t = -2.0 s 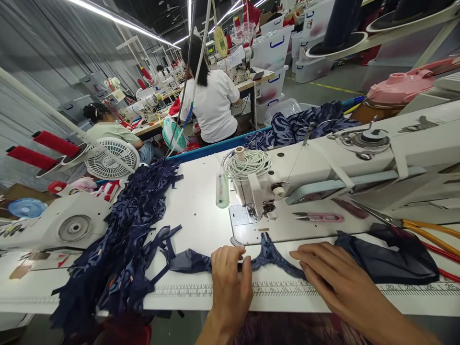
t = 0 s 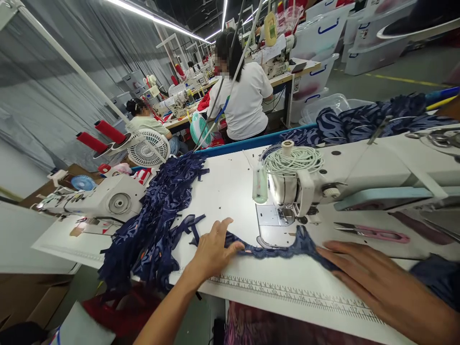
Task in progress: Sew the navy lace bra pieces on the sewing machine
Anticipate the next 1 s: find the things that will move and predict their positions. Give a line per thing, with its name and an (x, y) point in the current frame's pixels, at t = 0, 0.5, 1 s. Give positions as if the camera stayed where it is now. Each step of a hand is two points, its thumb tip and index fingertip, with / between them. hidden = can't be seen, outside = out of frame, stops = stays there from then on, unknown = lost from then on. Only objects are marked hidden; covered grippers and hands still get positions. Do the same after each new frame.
navy lace bra band with straps: (302, 245) (335, 241) (326, 240)
left hand: (237, 242)/(234, 225) (217, 226)/(233, 214) (291, 282)/(276, 238)

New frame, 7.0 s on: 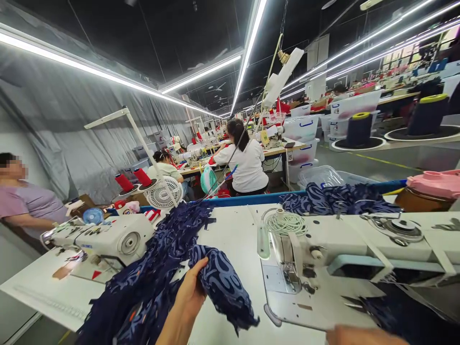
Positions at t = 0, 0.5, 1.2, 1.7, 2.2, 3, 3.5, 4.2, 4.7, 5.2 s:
stack of navy patterned lace cup pieces: (224, 286) (230, 292) (242, 313) (253, 326) (257, 338) (255, 330) outside (229, 272) (223, 232) (223, 230)
left hand: (208, 259)/(210, 258) (213, 265)/(212, 264) (227, 296)/(222, 286) (233, 305)/(212, 284) (228, 305)/(213, 286) (220, 301)/(212, 288) (253, 339)/(249, 287) (250, 282)/(246, 271) (241, 245)/(238, 232) (219, 217)/(221, 221)

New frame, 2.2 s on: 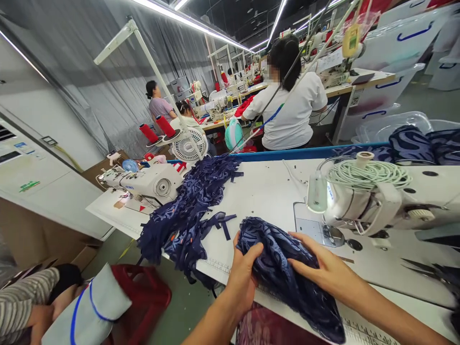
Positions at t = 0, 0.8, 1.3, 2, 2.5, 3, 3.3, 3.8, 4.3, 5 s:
stack of navy patterned lace cup pieces: (289, 274) (287, 268) (287, 288) (261, 220) (254, 185) stops
navy lace bra cup piece: hidden hidden hidden hidden hidden hidden (284, 225) (281, 228) (281, 226) (282, 213)
left hand: (263, 246)/(243, 229) (252, 241)/(241, 230) (286, 274)/(284, 235) (286, 231)/(281, 221) (275, 198)/(273, 185) (254, 167)/(256, 172) (307, 245)/(310, 242) (316, 251)/(322, 237) (310, 247)/(315, 233) (319, 232)/(329, 230)
right hand: (289, 256)/(284, 235) (290, 248)/(285, 239) (291, 262)/(279, 239) (284, 236)/(290, 244) (321, 255)/(315, 261) (324, 255)/(316, 262) (333, 255)/(321, 257) (352, 271)/(327, 265) unknown

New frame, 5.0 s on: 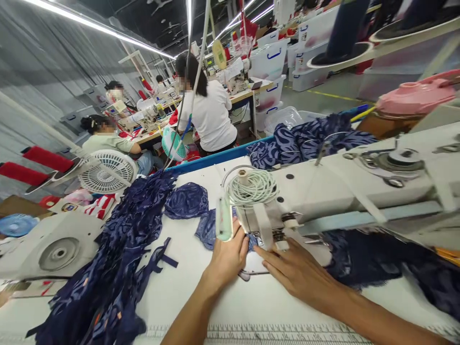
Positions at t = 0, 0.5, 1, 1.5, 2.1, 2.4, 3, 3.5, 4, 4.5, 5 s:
navy lace bra cup piece: (214, 230) (224, 235) (225, 237) (222, 234) (221, 233) stops
left hand: (245, 238)/(252, 232) (238, 258)/(258, 250) (238, 264)/(256, 256) (235, 262)/(248, 252) (250, 261)/(252, 258) (244, 254)/(248, 261) (244, 259)/(248, 265) (245, 246)/(249, 253) (247, 245)/(254, 251) stops
right hand: (268, 260)/(254, 247) (315, 245)/(304, 240) unknown

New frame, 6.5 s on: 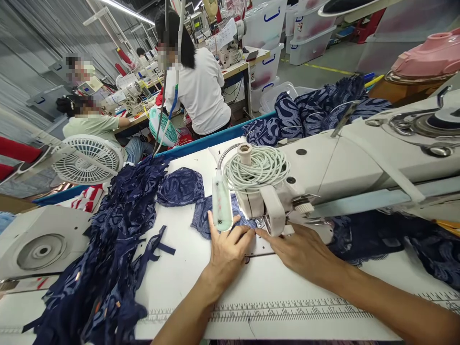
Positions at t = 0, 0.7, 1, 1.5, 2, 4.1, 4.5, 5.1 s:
navy lace bra cup piece: (214, 217) (212, 214) (212, 213) (211, 212) (210, 212) (192, 233) (215, 259) (223, 283)
left hand: (235, 239)/(255, 232) (244, 232)/(253, 229) (240, 230)/(250, 226) (238, 230)/(251, 223) (234, 227)/(248, 221) outside/(25, 295) (236, 269)/(233, 272) (228, 276)/(230, 281)
right hand: (279, 234)/(256, 226) (284, 232)/(292, 252) (283, 233)/(285, 248) (284, 233)/(279, 241) (291, 223)/(281, 227) unknown

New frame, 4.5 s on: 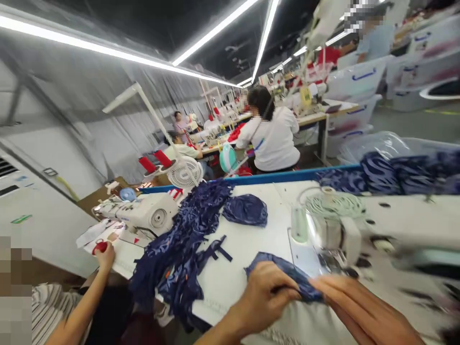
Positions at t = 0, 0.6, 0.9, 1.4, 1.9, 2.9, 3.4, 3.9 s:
navy lace bra cup piece: (283, 274) (291, 295) (293, 294) (278, 317) (243, 301) (305, 337) (293, 344) (280, 322)
navy lace bra cup piece: hidden hidden hidden hidden (236, 210) (316, 337) (301, 344) (297, 318)
left hand: (303, 295)/(300, 296) (295, 294)/(297, 299) (296, 294)/(302, 300) (264, 285)/(266, 293) (235, 272)/(238, 278) (316, 304)/(313, 311) (297, 308)/(301, 310) (295, 274)/(300, 282)
right hand: (329, 307)/(310, 287) (304, 297)/(304, 305) (313, 293)/(322, 309) (271, 280)/(278, 295) (249, 218)/(242, 219) (321, 305)/(321, 313) (304, 308)/(307, 322) (317, 288)/(316, 296)

